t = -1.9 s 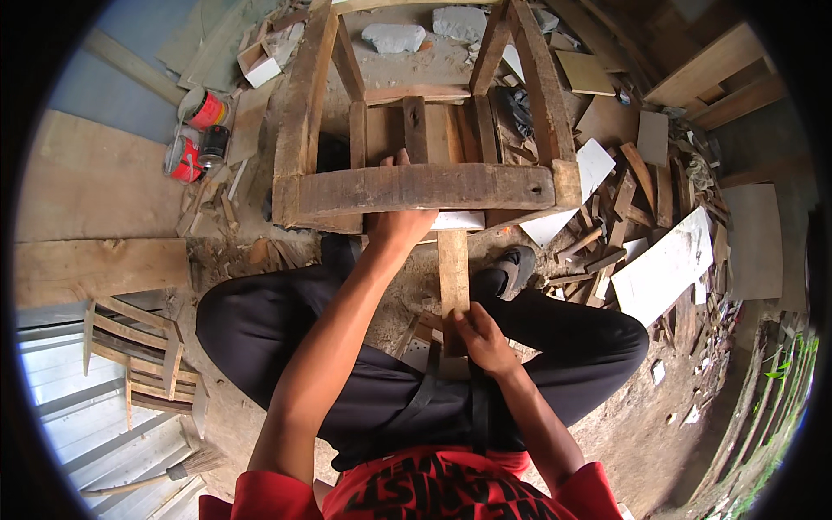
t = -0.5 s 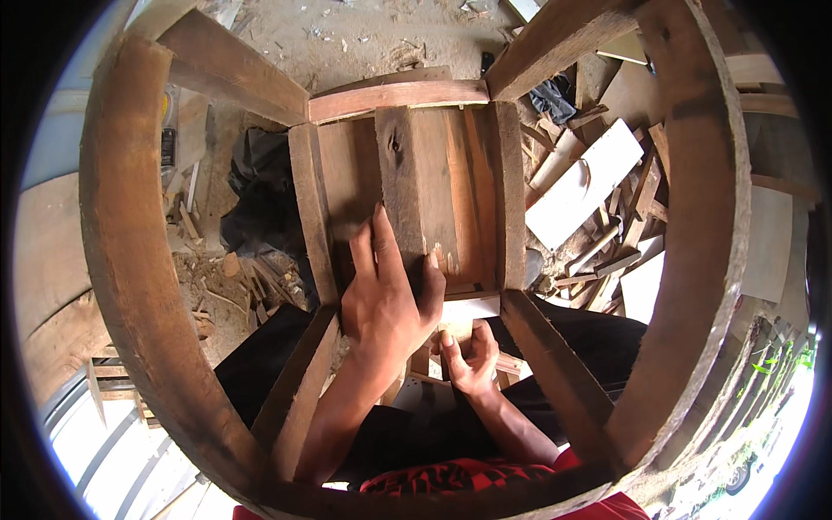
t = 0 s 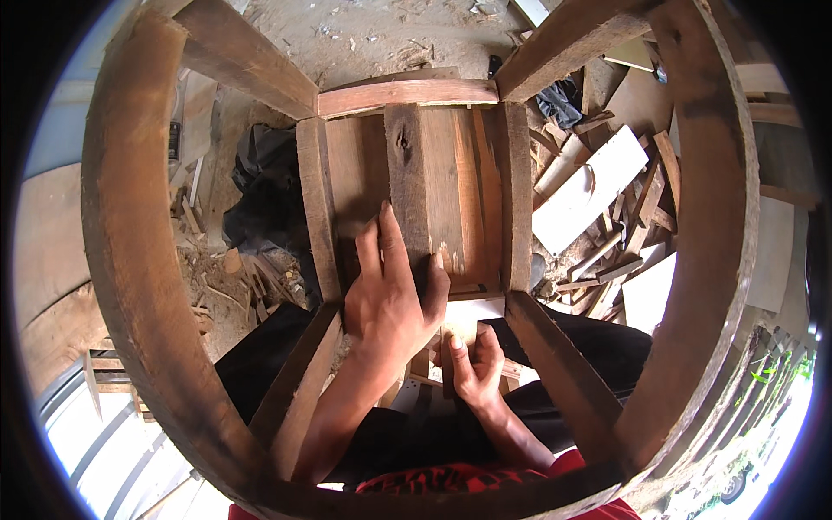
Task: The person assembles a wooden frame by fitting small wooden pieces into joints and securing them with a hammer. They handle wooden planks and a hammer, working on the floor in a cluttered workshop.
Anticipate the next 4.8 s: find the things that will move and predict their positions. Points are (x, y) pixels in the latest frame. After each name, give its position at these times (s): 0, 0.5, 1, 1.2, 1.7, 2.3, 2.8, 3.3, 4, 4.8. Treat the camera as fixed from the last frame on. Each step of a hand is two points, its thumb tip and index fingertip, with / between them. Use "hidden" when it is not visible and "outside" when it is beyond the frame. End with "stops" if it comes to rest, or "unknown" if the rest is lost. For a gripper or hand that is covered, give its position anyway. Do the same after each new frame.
wooden stool frame: (413, 214) (417, 228) (424, 170) (420, 171) (414, 168) (416, 160) (413, 166) (411, 164) (408, 171) (404, 133)
light wooden slat: (458, 335) (462, 334) (468, 343) (474, 352) (473, 342) (469, 349) (466, 360) (470, 352) (481, 354) (476, 334)
left hand: (435, 260)/(384, 203) (434, 255)/(381, 203) (435, 239)/(416, 200) (432, 213)/(398, 177) (456, 239)/(433, 223) (450, 248)/(439, 208) (447, 256)/(440, 222) (450, 255)/(444, 222) (446, 251)/(445, 226) (428, 171)/(410, 128)
right hand: (454, 339)/(457, 330) (456, 335)/(461, 325) (468, 339)/(465, 324) (478, 337)/(469, 326) (465, 330)/(469, 321) (459, 332)/(461, 319) (453, 336)/(454, 319) (456, 335)/(454, 310) (461, 334)/(459, 309) (482, 365)/(469, 358)

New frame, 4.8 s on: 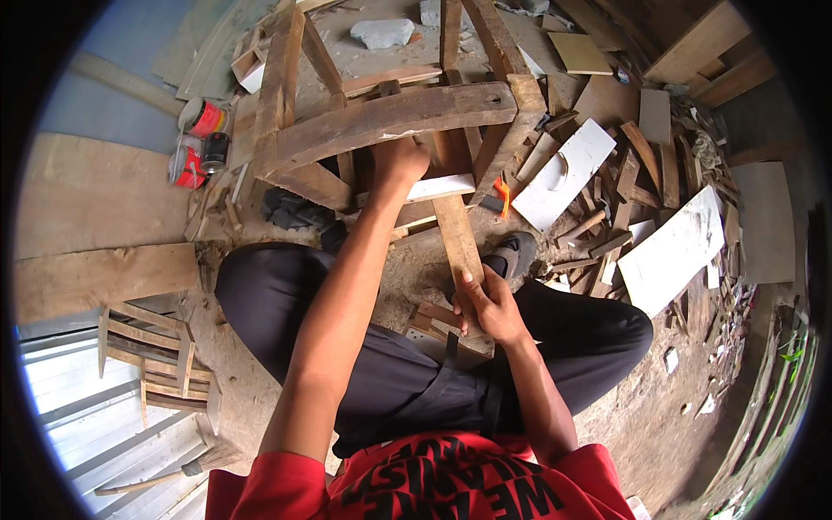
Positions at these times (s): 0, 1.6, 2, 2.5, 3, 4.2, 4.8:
wooden stool frame: (400, 110) (407, 120) (404, 119) (401, 128) (401, 132) (385, 118) (403, 109)
light wooden slat: (460, 247) (440, 249) (445, 230) (438, 168) (434, 159) (430, 135) (428, 166)
left hand: (417, 134)/(404, 109) (420, 131)/(418, 119) (419, 131)/(404, 115) (416, 120)/(381, 100) (413, 124)/(380, 103) (445, 166)/(425, 133) (419, 206)/(431, 156)
right hand: (467, 272)/(459, 280) (443, 271)/(438, 262) (449, 251)/(446, 246) (462, 214)/(444, 218) (452, 210)/(435, 234) (577, 223)/(576, 231) (554, 225)/(567, 239)

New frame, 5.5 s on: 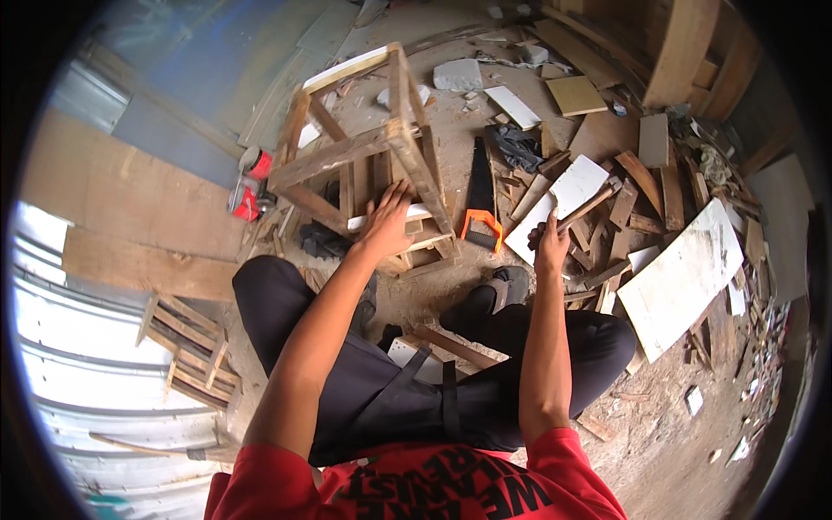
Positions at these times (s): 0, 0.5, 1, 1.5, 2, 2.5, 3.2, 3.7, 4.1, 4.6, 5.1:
wooden stool frame: (364, 156) (409, 148) (383, 153) (398, 150) (405, 157) (404, 157) (396, 167) (420, 165) (418, 157) (385, 149) (376, 148)
light wooden slat: (400, 188) (416, 164) (407, 175) (410, 174) (409, 167) (410, 167) (412, 173) (425, 172) (424, 170) (408, 160) (401, 157)
claw hammer with wooden handle: (582, 211) (510, 190) (518, 235) (491, 206) (442, 154) (435, 154) (509, 270) (464, 285) (450, 301) (446, 259) (434, 297)
left hand: (408, 236)/(408, 190) (420, 221)/(428, 182) (427, 237)/(420, 187) (422, 196)/(416, 180) (422, 195)/(413, 175) (422, 195)/(414, 174) (398, 222)/(413, 181) (403, 205)/(421, 185) (398, 200)/(421, 181) (382, 192)/(408, 166) (377, 193)/(403, 169)
right hand: (557, 210)/(549, 226) (516, 217)/(515, 229) (497, 252)/(495, 271) (499, 246)/(507, 253) (470, 171)/(459, 153) (449, 164)/(447, 146) (502, 291)/(515, 300) (474, 305)/(487, 308) (447, 293)/(457, 296) (457, 287)/(460, 287) (437, 282)/(441, 288)

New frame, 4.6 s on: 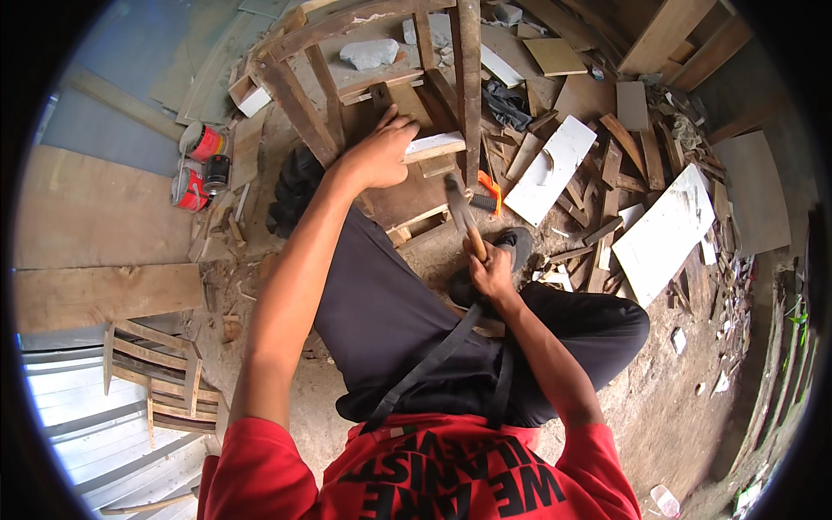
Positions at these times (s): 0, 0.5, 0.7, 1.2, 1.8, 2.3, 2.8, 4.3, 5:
wooden stool frame: (390, 107) (380, 105) (375, 105) (375, 107) (383, 109) (398, 109) (451, 128) (343, 124) (368, 120)
light wooden slat: (419, 120) (414, 116) (411, 115) (411, 118) (415, 123) (425, 136) (441, 173) (387, 128) (402, 147)
claw hammer with wooden handle: (471, 231) (480, 276) (470, 258) (461, 230) (461, 234) (490, 229) (514, 277) (504, 188) (500, 209)
left hand: (389, 158)/(416, 126) (385, 161)/(413, 130) (383, 160)/(412, 129) (385, 161)/(411, 131) (387, 163)/(415, 134) (413, 193)/(427, 151) (426, 216)/(444, 179) (375, 184)/(396, 143) (370, 186)/(410, 159)
right hand: (472, 259)/(474, 258) (459, 258)/(463, 263) (462, 263)/(466, 265) (458, 250)/(461, 259) (463, 254)/(469, 259) (472, 260)/(469, 281) (516, 281)/(492, 299) (492, 211)/(497, 224) (492, 227)/(491, 243)

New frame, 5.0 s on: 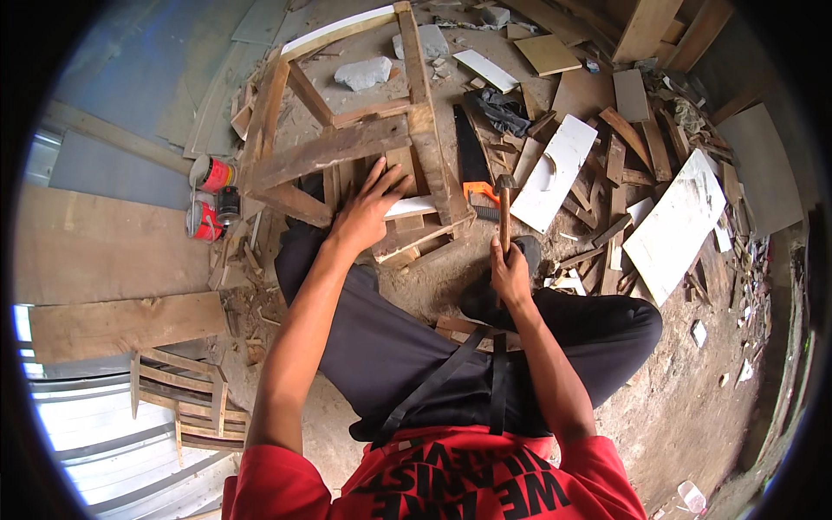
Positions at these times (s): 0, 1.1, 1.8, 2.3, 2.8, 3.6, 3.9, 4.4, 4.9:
wooden stool frame: (364, 146) (367, 143) (377, 145) (387, 149) (384, 161) (381, 163) (380, 163) (381, 160) (387, 152)
light wooden slat: (400, 169) (412, 173) (414, 165) (417, 169) (420, 175) (418, 177) (417, 179) (420, 175) (421, 173)
claw hammer with wooden handle: (504, 221) (466, 268) (482, 265) (493, 289) (503, 260) (475, 262) (473, 246) (484, 258) (478, 249)
left hand: (373, 210)/(409, 180) (389, 203)/(403, 158) (407, 203)/(412, 162) (417, 144)/(405, 119) (413, 141)/(408, 124) (413, 144)/(403, 116) (414, 145)/(404, 119) (414, 142)/(404, 118) (424, 140)/(407, 122)
right hand: (497, 240)/(498, 255) (471, 284)/(453, 308) (481, 295)/(468, 312) (529, 280)/(533, 270) (504, 249)/(515, 248) (495, 238)/(510, 233) (504, 238)/(502, 228) (506, 242)/(514, 237) (504, 239)/(505, 231)

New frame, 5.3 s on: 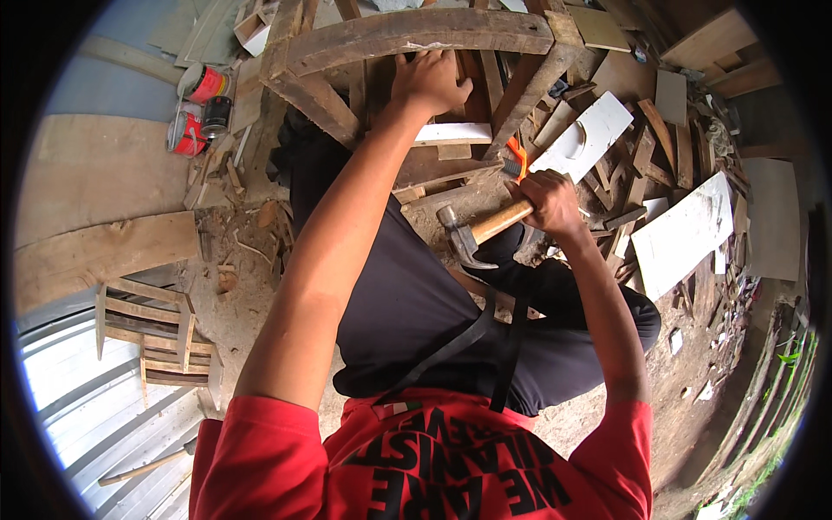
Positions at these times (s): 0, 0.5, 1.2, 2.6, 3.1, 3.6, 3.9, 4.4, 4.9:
light wooden slat: (449, 104) (450, 104) (441, 78) (446, 76) stops
claw hammer with wooden handle: (497, 224) (493, 201) (497, 213) (485, 222) (527, 213) (490, 221) (496, 201) (500, 210) (500, 187)
left hand: (464, 83)/(444, 47) (461, 79)/(445, 53) (462, 89)/(415, 50) (463, 93)/(412, 41) (465, 88)/(418, 38) (466, 87)/(428, 56) stops
right hand: (515, 191)/(523, 190) (519, 193)/(514, 177) (499, 241)/(497, 268) (473, 236)/(458, 264) (505, 257)/(503, 270) (535, 212)/(538, 200) (541, 185)/(546, 179) (545, 184)/(548, 176) (546, 177)/(548, 169)

